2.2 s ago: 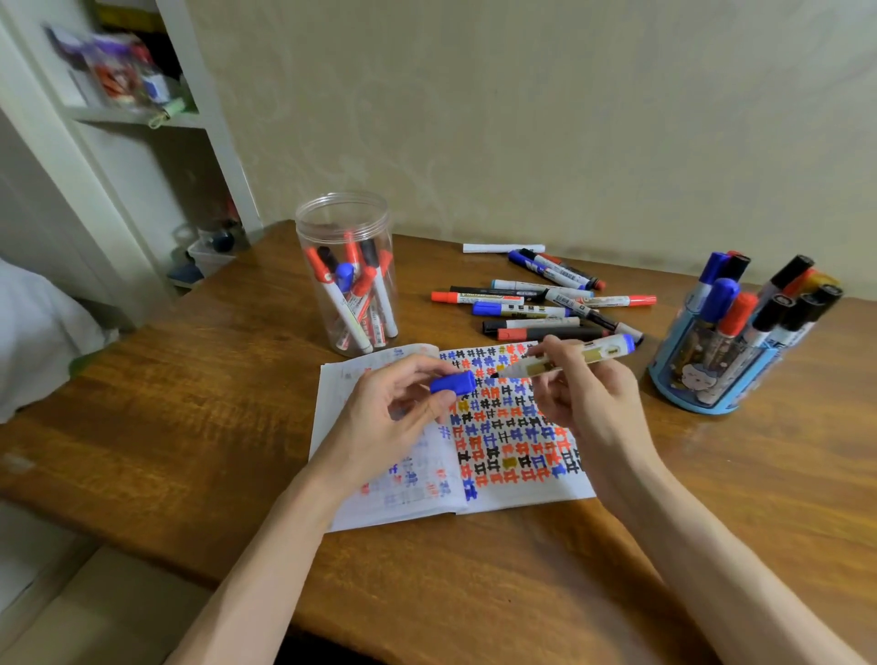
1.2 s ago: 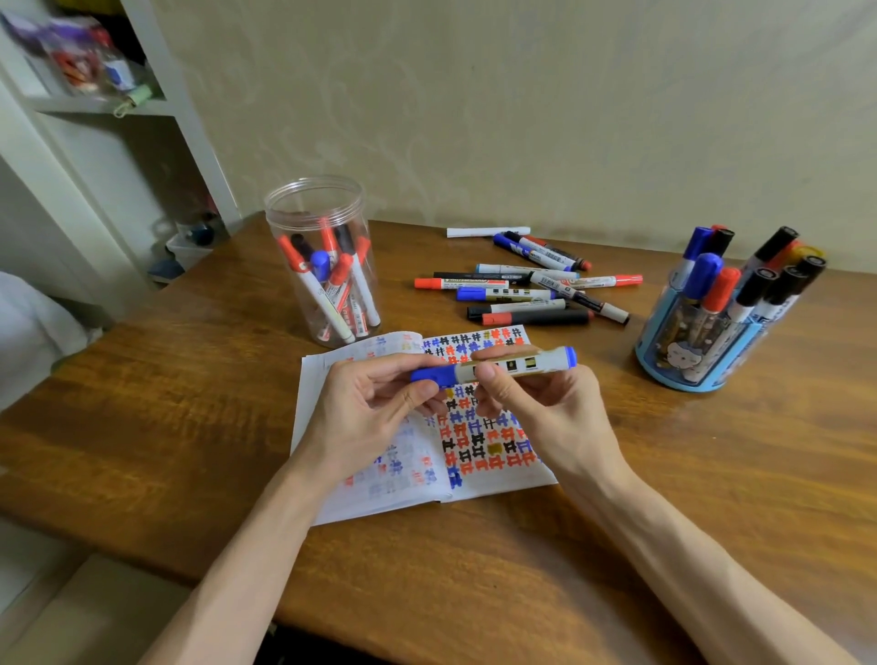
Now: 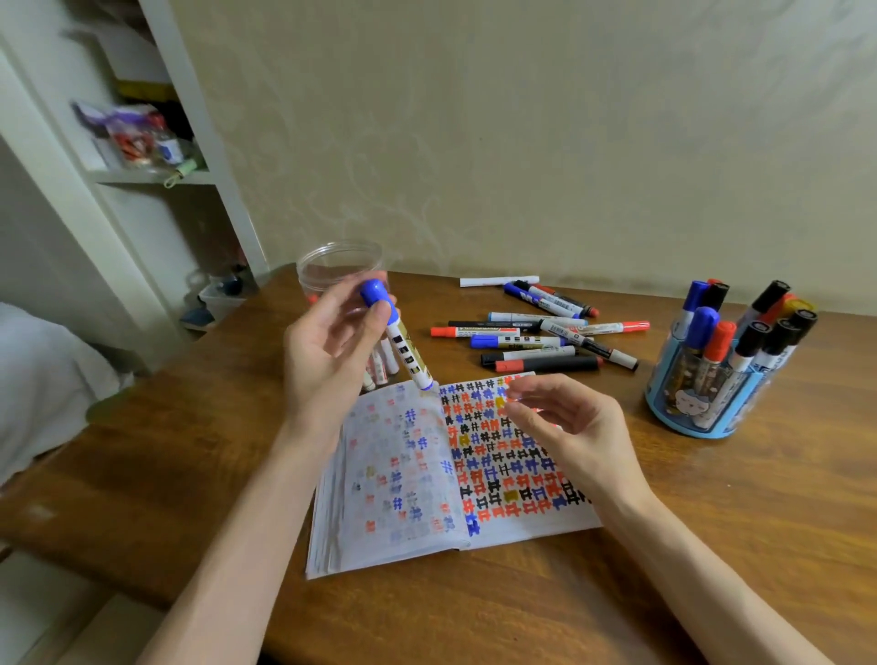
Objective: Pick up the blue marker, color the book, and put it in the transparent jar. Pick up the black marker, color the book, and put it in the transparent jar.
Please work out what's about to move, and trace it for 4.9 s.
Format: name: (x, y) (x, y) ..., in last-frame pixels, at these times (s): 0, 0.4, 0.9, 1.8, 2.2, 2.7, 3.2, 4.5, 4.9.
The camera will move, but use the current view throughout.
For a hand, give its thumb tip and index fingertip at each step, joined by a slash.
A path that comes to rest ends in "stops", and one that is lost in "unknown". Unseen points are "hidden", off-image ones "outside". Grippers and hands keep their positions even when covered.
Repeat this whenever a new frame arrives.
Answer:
white marker with blue cap: (399, 336) (305, 219) (331, 228) (336, 277) (335, 290) (338, 307) (341, 324) stops
black marker with red cap: (547, 363) (547, 363) (547, 363) (547, 363) (547, 363) (547, 363) (547, 363) (629, 370) (545, 428)
left hand: (385, 306)/(380, 275) (288, 176)/(272, 145) (316, 193)/(303, 165) (317, 241)/(314, 215) (318, 250)/(320, 234) (324, 250)/(328, 231) (501, 368)/(502, 343) (456, 394)/(470, 416) (475, 421)/(482, 401)
right hand: (511, 407)/(512, 389) (498, 411)/(495, 398) (490, 415)/(486, 398) (489, 414)/(485, 400) (488, 414)/(484, 401) (490, 413)/(486, 403) (512, 403)/(508, 388) (603, 356)/(593, 383) (514, 423)/(518, 441)

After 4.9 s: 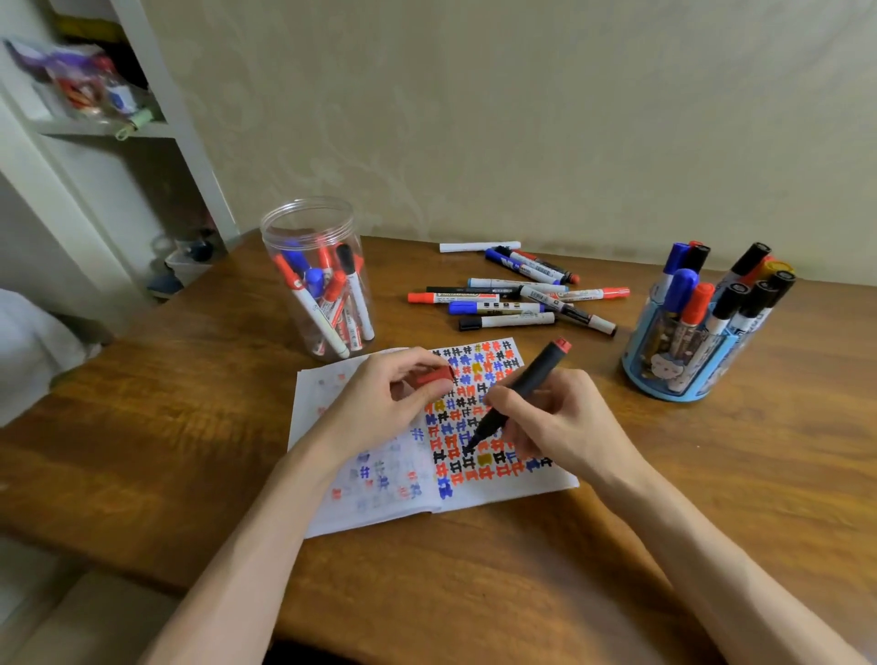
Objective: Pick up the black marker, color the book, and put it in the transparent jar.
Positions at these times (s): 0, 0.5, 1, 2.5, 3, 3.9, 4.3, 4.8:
black marker with red cap: (521, 392) (522, 436) (523, 438) (572, 378) (553, 351) (516, 363) (513, 367) (505, 369)
right hand: (488, 386)/(492, 405) (472, 446)/(481, 448) (476, 447)/(482, 451) (524, 374)/(526, 375) (511, 348)/(511, 351) (499, 363)/(490, 369) (497, 369)/(486, 369) (487, 371)/(476, 374)

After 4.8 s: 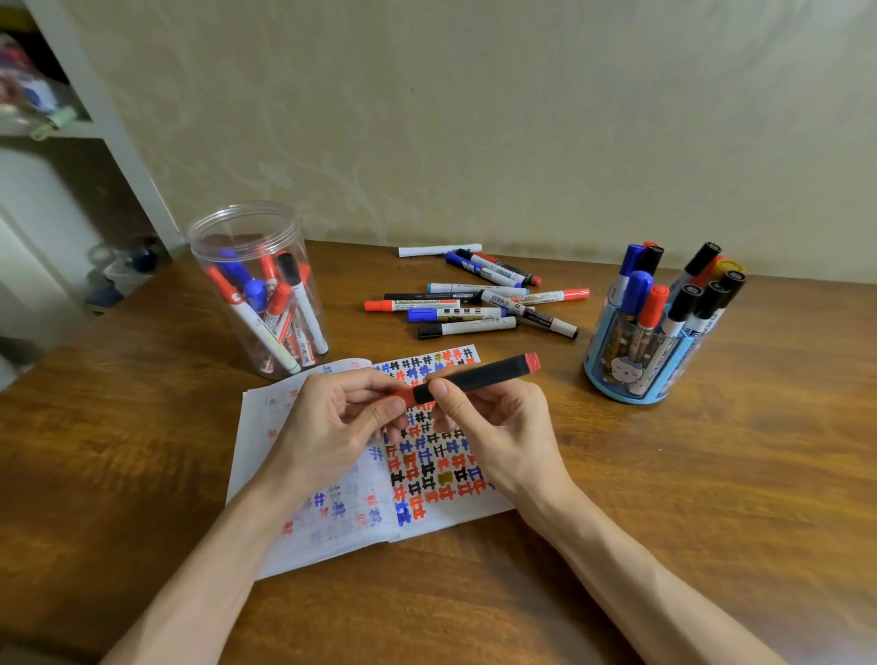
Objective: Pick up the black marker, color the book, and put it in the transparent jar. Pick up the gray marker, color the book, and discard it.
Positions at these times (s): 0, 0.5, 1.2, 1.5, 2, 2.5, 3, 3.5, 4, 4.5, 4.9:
black marker with red cap: (463, 381) (454, 378) (258, 213) (168, 146) (239, 240) hidden hidden hidden hidden hidden hidden
gray marker with black cap: (467, 326) (467, 326) (467, 326) (467, 326) (467, 326) (467, 326) (467, 326) (467, 322) (490, 372) (498, 425) (494, 452)
left hand: (400, 402)/(413, 392) (404, 386)/(412, 372) (229, 176)/(205, 132) (140, 94)/(100, 36) (223, 207)/(212, 171) (218, 227)/(219, 210) (438, 342)/(435, 310) (435, 335)/(434, 324) (423, 394)/(442, 409) (414, 399)/(422, 383) (417, 409)/(424, 385)
right hand: (442, 386)/(432, 389) (441, 383)/(432, 380) (437, 374)/(436, 343) (415, 359)/(414, 329) (419, 362)/(415, 341) (423, 364)/(417, 342) (471, 356)/(463, 341) (475, 353)/(477, 345) (462, 356)/(461, 391) (452, 434)/(456, 447) (444, 466)/(450, 480)

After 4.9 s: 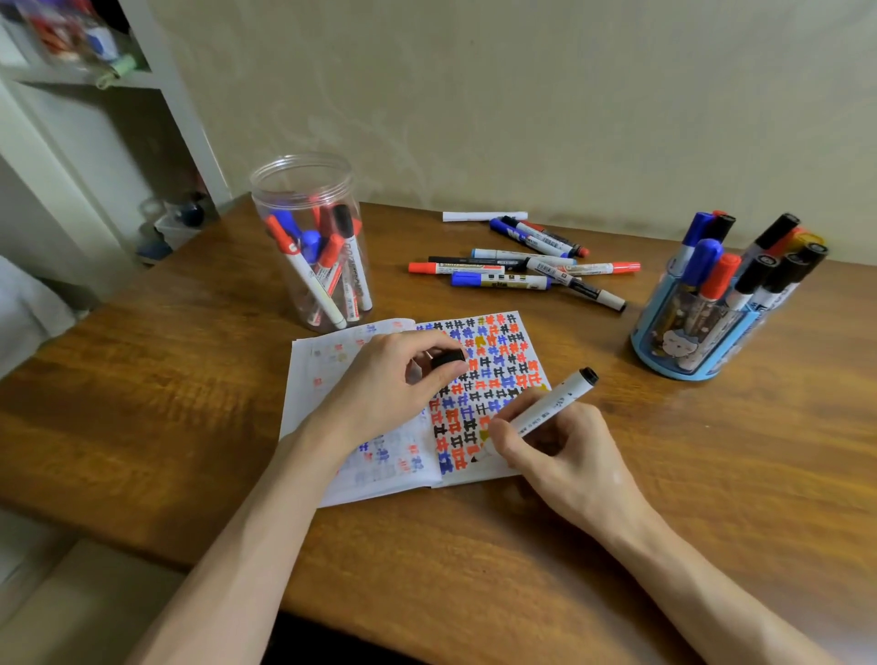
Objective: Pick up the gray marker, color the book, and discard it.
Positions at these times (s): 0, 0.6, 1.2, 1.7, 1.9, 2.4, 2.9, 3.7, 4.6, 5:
gray marker with black cap: (540, 411) (537, 412) (539, 412) (539, 412) (535, 416) (572, 367) (536, 369) (534, 365) (415, 371) (6, 510)
left hand: (463, 366)/(470, 344) (463, 368)/(469, 346) (461, 368)/(467, 343) (462, 367)/(467, 345) (463, 365)/(468, 343) (467, 381)/(468, 349) (472, 385)/(484, 357) (481, 377)/(493, 361) (390, 354)/(392, 340) outside/(19, 446)
right hand: (489, 421)/(494, 434) (489, 421)/(495, 433) (491, 418)/(499, 431) (491, 418)/(499, 433) (486, 424)/(496, 439) (530, 365)/(530, 369) (515, 376)/(511, 364) (532, 360)/(518, 374) (503, 367)/(502, 329) (346, 420)/(332, 397)

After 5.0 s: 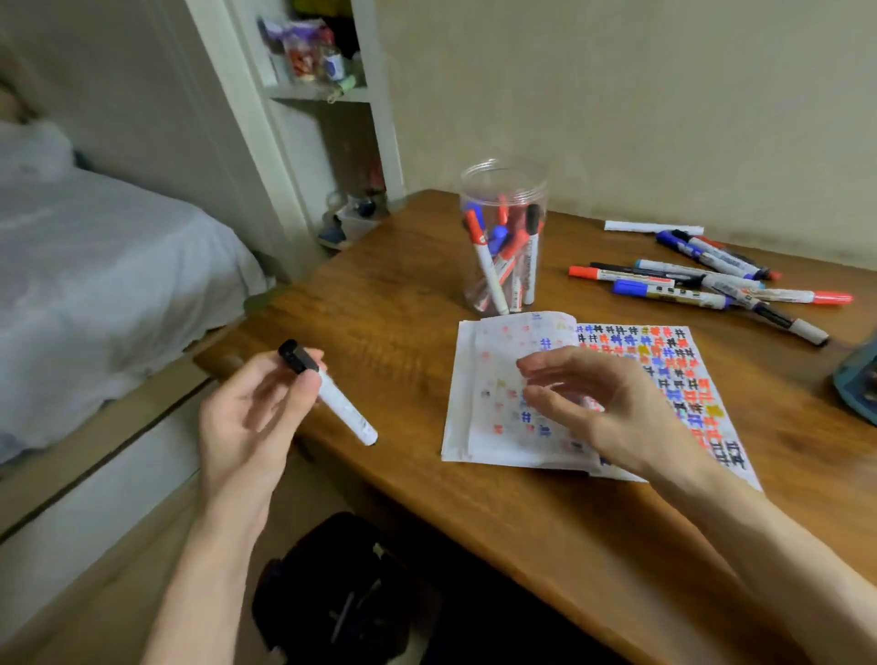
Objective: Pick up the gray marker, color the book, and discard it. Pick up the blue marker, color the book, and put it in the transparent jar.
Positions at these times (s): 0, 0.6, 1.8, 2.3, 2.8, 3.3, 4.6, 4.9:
white marker with blue cap: (670, 293) (670, 293) (653, 297) (747, 366) (736, 391) (739, 405) (713, 416) (701, 428)
left hand: (309, 368)/(318, 356) (264, 470)/(260, 446) (638, 303)/(638, 277) (721, 366)/(737, 350) (691, 392)/(700, 409) (688, 399)/(675, 422) (646, 374)/(647, 353) (637, 380)/(643, 355)
right hand: (530, 393)/(520, 370) (480, 387)/(466, 370) (762, 390)/(754, 370) (784, 365)/(759, 359) (747, 369)/(727, 393) (739, 391)/(724, 400) (667, 414)/(670, 420) (659, 424)/(657, 434)

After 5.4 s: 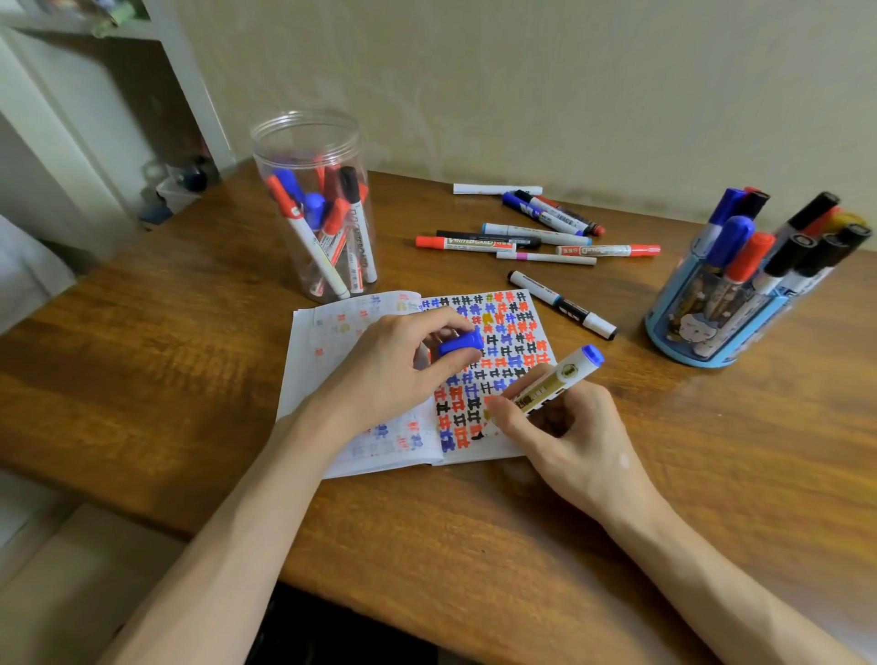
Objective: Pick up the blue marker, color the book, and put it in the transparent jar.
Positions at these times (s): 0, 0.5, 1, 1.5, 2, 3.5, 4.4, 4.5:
white marker with blue cap: (547, 387) (545, 388) (548, 386) (541, 389) (599, 353) (553, 341) (269, 27) (243, 5)
left hand: (473, 355)/(476, 326) (471, 355)/(474, 327) (472, 356)/(477, 330) (472, 360)/(478, 326) (470, 378)/(490, 341) (496, 359)/(502, 342) outside outside
right hand: (495, 399)/(498, 409) (494, 401)/(500, 414) (497, 398)/(501, 408) (491, 403)/(498, 416) (551, 348)/(552, 349) (544, 337)/(538, 380) (524, 356)/(525, 313) (522, 359)/(523, 317)

